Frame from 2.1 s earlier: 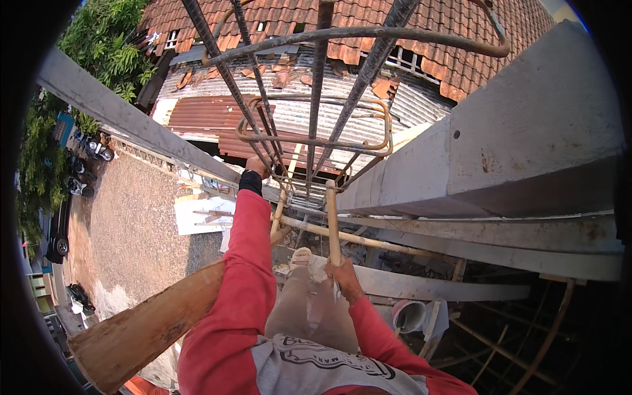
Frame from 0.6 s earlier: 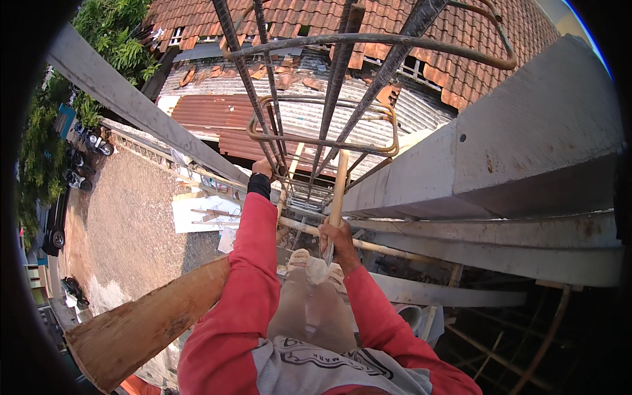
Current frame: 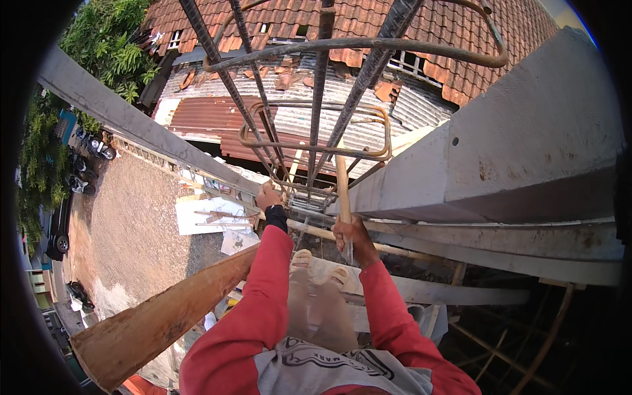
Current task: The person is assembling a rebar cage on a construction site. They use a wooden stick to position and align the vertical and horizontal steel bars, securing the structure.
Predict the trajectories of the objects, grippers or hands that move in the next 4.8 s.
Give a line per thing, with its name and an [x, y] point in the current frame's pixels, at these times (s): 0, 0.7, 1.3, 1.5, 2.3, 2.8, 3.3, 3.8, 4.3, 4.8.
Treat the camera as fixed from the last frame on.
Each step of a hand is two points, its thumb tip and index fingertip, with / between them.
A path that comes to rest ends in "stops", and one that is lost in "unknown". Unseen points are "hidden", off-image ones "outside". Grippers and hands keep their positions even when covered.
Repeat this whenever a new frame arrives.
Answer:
wooden stick: [345, 202] [325, 249] [328, 237] [328, 235] [328, 235] [327, 234] [332, 216] [334, 216] [333, 216] [330, 210]
left hand: [269, 180]/[271, 178] [309, 143]/[313, 143] [319, 143]/[320, 146] [320, 144]/[321, 147] [321, 148]/[322, 150] [322, 151]/[322, 153] [317, 149]/[317, 149] [260, 188]/[265, 187] [267, 168]/[272, 169] [271, 151]/[276, 150]
right hand: [336, 227]/[340, 228] [321, 287]/[322, 283] [321, 269]/[320, 269] [321, 267]/[320, 267] [319, 270]/[321, 266] [324, 268]/[334, 263] [324, 252]/[327, 250] [326, 252]/[329, 251] [326, 250]/[330, 249] [325, 244]/[331, 237]

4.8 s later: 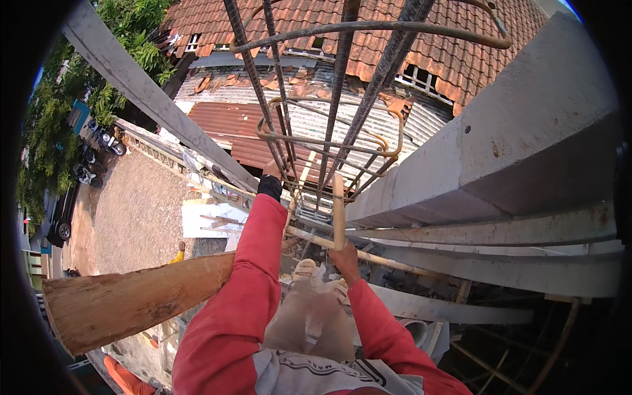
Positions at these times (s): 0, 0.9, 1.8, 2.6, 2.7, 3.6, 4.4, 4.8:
wooden stick: [339, 217] [342, 216] [344, 214] [344, 215] [343, 213] [335, 200] [331, 226] [338, 215]
left hand: [283, 155]/[288, 154] [311, 153]/[309, 141] [285, 178]/[294, 179] [282, 175]/[284, 169] [281, 176]/[284, 169] [276, 165]/[281, 168] [275, 149]/[282, 149] [278, 147]/[283, 147]
right hand: [331, 250]/[338, 244] [332, 248]/[340, 243] [332, 246]/[338, 243] [331, 247]/[336, 245] [331, 244]/[339, 240] [328, 223]/[332, 220] [322, 256]/[325, 255] [325, 253]/[326, 253]

